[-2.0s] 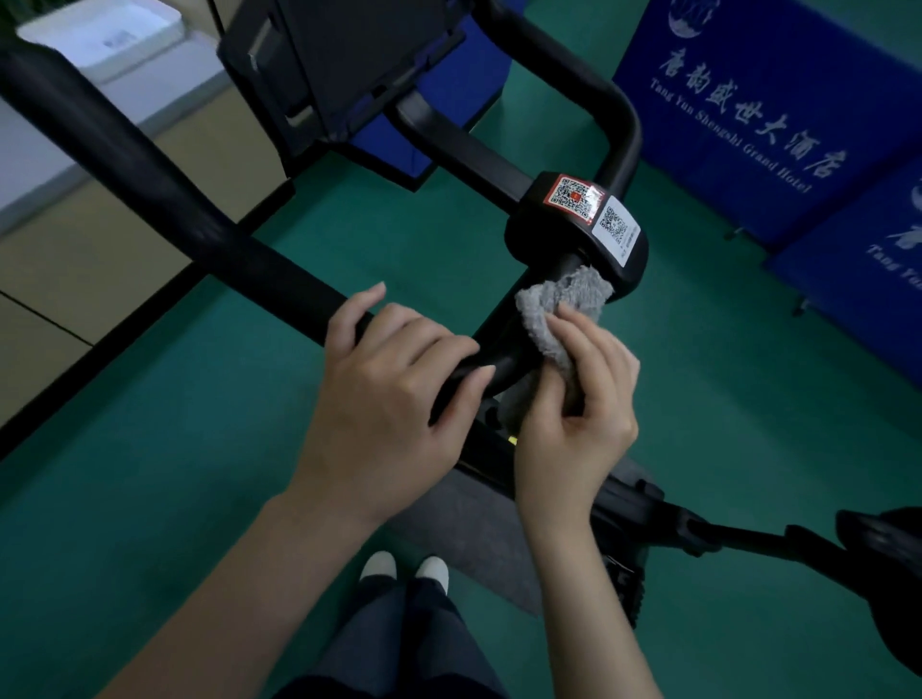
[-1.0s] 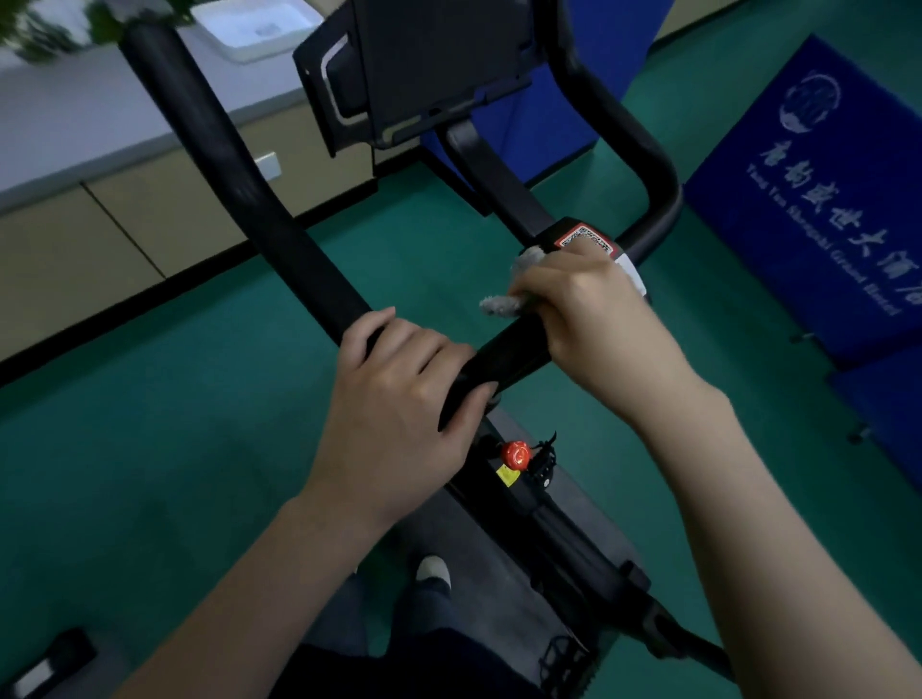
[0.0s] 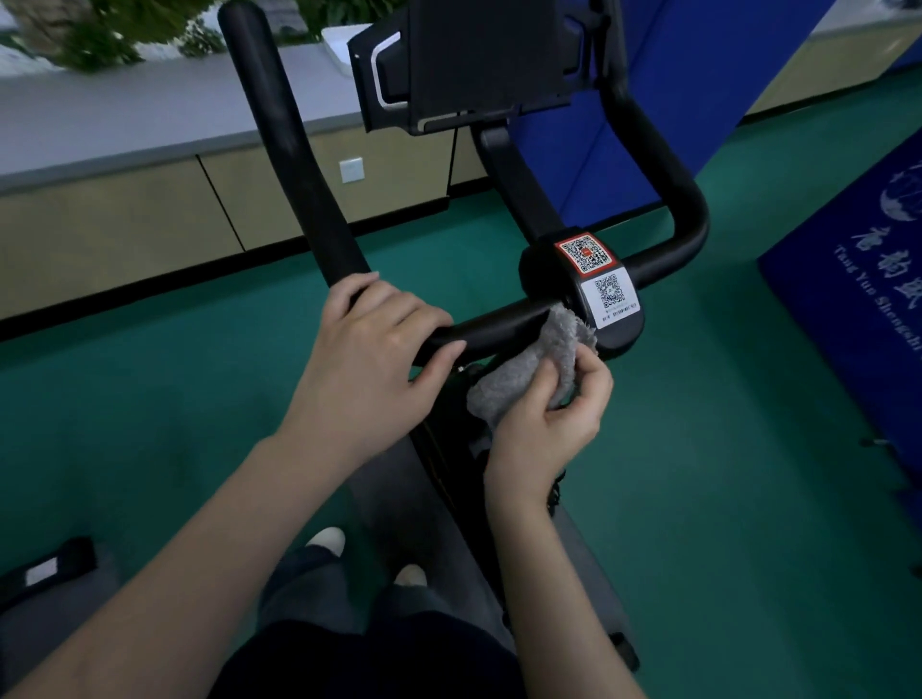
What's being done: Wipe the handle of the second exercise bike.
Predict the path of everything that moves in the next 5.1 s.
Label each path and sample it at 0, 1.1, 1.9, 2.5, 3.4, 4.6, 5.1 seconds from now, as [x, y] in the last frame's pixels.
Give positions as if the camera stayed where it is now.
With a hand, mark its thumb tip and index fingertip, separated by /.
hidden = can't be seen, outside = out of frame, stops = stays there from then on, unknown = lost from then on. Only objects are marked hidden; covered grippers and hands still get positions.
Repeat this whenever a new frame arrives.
grey cleaning cloth: [530, 368] [478, 410] [390, 461] outside outside outside hidden
left hand: [460, 337]/[445, 333] [452, 335]/[446, 321] [301, 462]/[303, 426] outside outside outside unknown
right hand: [556, 365]/[565, 345] [490, 396]/[485, 387] [399, 432]/[386, 431] outside outside outside unknown

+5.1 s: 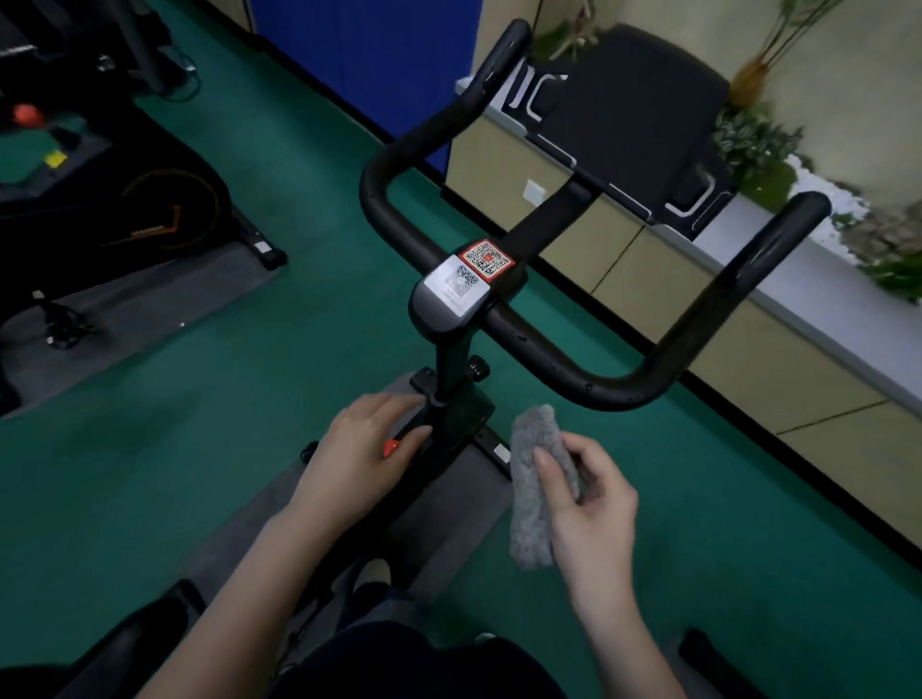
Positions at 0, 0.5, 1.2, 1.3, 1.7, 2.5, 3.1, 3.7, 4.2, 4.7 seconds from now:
grey cleaning cloth: [536, 483] [529, 301] [540, 323] [540, 325] [554, 346] [553, 339] [510, 329] [494, 399] [470, 376] [481, 388]
left hand: [426, 429]/[422, 399] [451, 347]/[456, 327] [476, 320]/[486, 282] [477, 321]/[485, 282] [477, 324]/[485, 280] [476, 326]/[486, 283] [451, 300]/[475, 286] [482, 332]/[495, 298] [476, 321]/[494, 296] [492, 333]/[505, 299]
right hand: [535, 452]/[539, 439] [534, 326]/[527, 297] [547, 367]/[527, 337] [555, 358]/[536, 329] [560, 330]/[532, 314] [530, 316]/[521, 309] [494, 337]/[509, 311] [508, 410]/[516, 391] [482, 356]/[493, 338] [493, 370]/[497, 352]

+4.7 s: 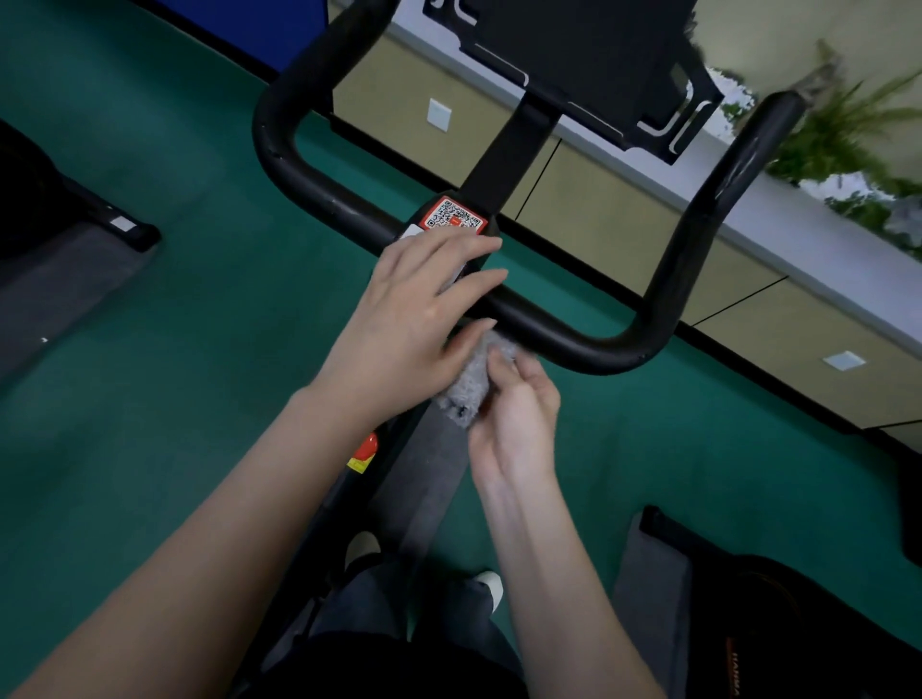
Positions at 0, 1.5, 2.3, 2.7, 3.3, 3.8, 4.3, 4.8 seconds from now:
grey cleaning cloth: [474, 375] [664, 299] [608, 322] [613, 314] [624, 337] [656, 348] [625, 393] [628, 387]
left hand: [484, 314]/[491, 269] [585, 355]/[563, 316] [583, 355]/[563, 323] [583, 355]/[566, 321] [584, 356]/[566, 322] [585, 354]/[564, 319] [603, 350]/[584, 315] [601, 345]/[581, 318]
right hand: [484, 352]/[484, 329] [679, 349]/[639, 317] [628, 313]/[585, 326] [645, 312]/[607, 314] [613, 305]/[582, 311] [657, 373]/[671, 350] [615, 392]/[638, 395] [628, 389]/[640, 382]

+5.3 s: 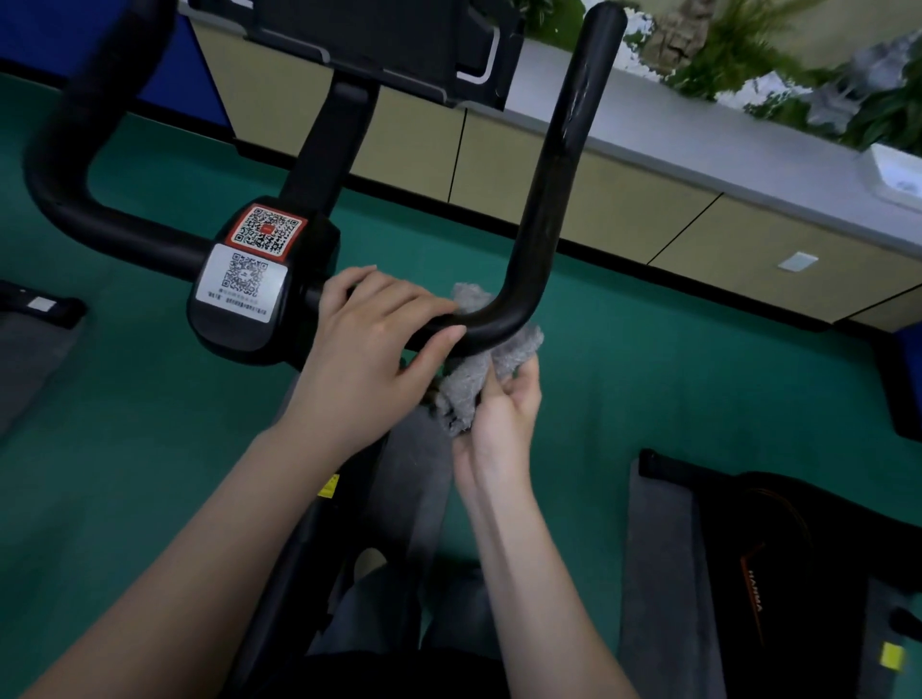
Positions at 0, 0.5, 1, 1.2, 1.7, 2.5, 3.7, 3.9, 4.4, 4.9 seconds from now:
grey cleaning cloth: [481, 363] [513, 364] [554, 288] [547, 256] [527, 198] [507, 216] [576, 226] [577, 224] [575, 232] [555, 237]
left hand: [457, 323]/[452, 307] [468, 321]/[456, 304] [505, 318]/[486, 299] [506, 317]/[487, 299] [520, 317]/[489, 296] [538, 287]/[497, 283] [549, 270]/[495, 274] [550, 269]/[493, 273] [559, 252]/[501, 254] [559, 247]/[516, 237]
right hand: [476, 355]/[489, 328] [517, 354]/[524, 333] [555, 310]/[559, 270] [567, 292]/[552, 248] [564, 210]/[523, 210] [535, 217]/[513, 232] [574, 249]/[578, 208] [575, 250]/[579, 210] [569, 245]/[584, 216] [535, 262]/[544, 229]

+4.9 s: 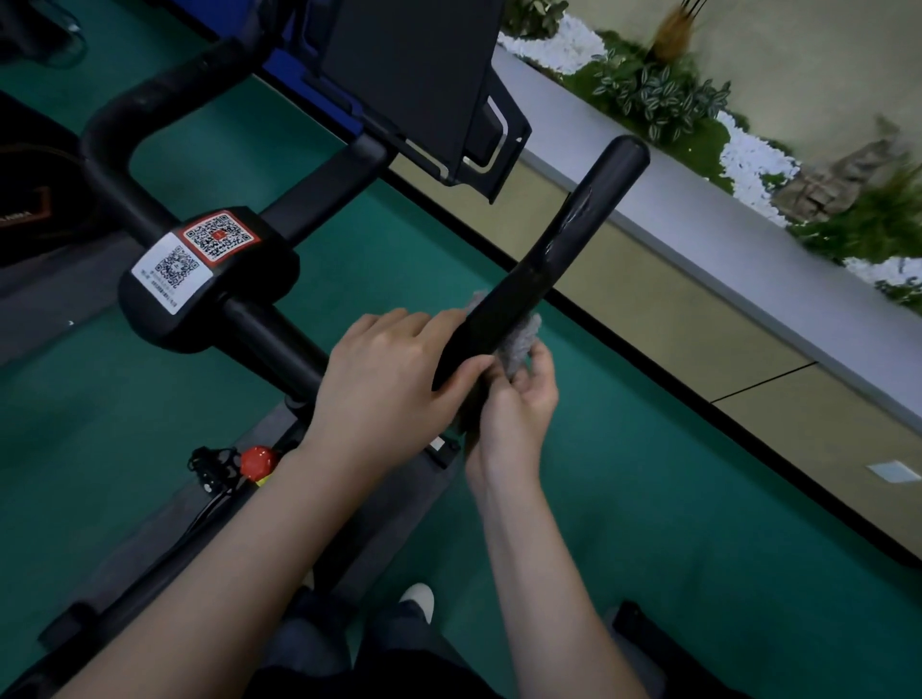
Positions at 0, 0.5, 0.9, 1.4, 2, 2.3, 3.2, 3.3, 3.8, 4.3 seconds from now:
grey cleaning cloth: [511, 340] [523, 339] [568, 320] [541, 231] [530, 230] [549, 207] [515, 250] [526, 219] [595, 251] [563, 297]
left hand: [482, 353]/[456, 326] [489, 350]/[461, 325] [514, 336]/[473, 315] [512, 332]/[476, 312] [526, 321]/[482, 311] [535, 308]/[490, 302] [534, 309]/[497, 295] [535, 307]/[498, 293] [544, 301]/[508, 278] [556, 293]/[525, 255]
right hand: [483, 357]/[501, 328] [506, 339]/[523, 315] [580, 329]/[594, 298] [578, 267]/[544, 246] [560, 259]/[534, 250] [573, 248]/[550, 228] [517, 245]/[511, 255] [537, 217]/[525, 226] [597, 283]/[596, 243] [560, 287]/[569, 263]

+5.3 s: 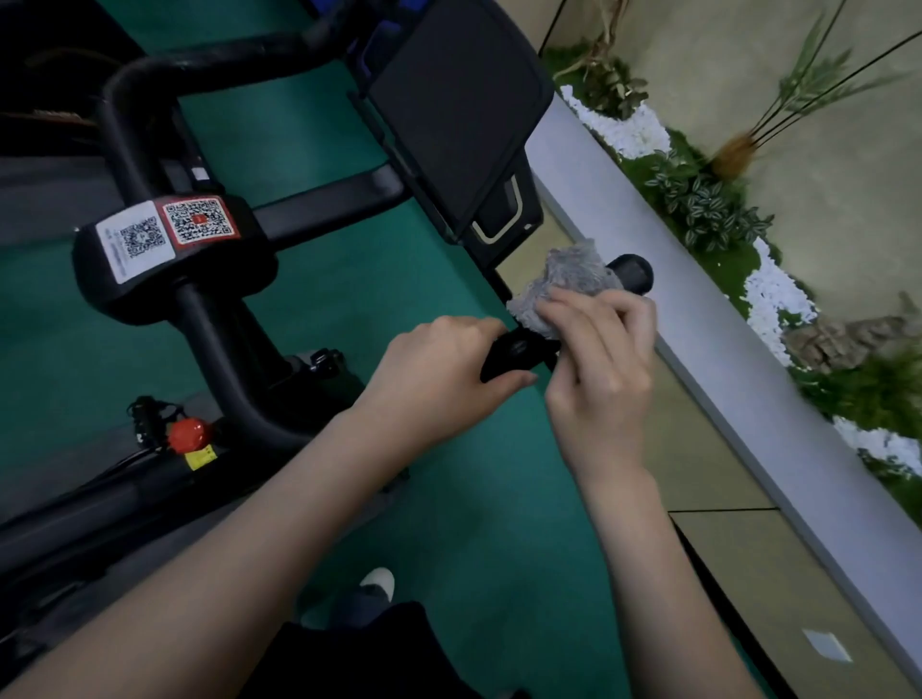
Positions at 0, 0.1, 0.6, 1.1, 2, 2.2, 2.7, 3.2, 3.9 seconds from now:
grey cleaning cloth: [566, 284] [559, 284] [576, 260] [638, 321] [548, 366] [512, 404] [579, 389] [546, 273] [492, 315]
left hand: [535, 370]/[505, 346] [534, 369]/[503, 347] [535, 367]/[512, 335] [536, 368]/[510, 343] [532, 375]/[514, 337] [527, 376]/[505, 342] [511, 388]/[478, 361] [498, 395]/[448, 377] [500, 401]/[441, 384]
right hand: [587, 326]/[553, 303] [582, 328]/[549, 307] [589, 287]/[564, 285] [645, 306]/[654, 271] [561, 342]/[565, 314] [522, 373]/[525, 342] [590, 386]/[600, 359] [561, 293]/[547, 291] [475, 333]/[482, 334]

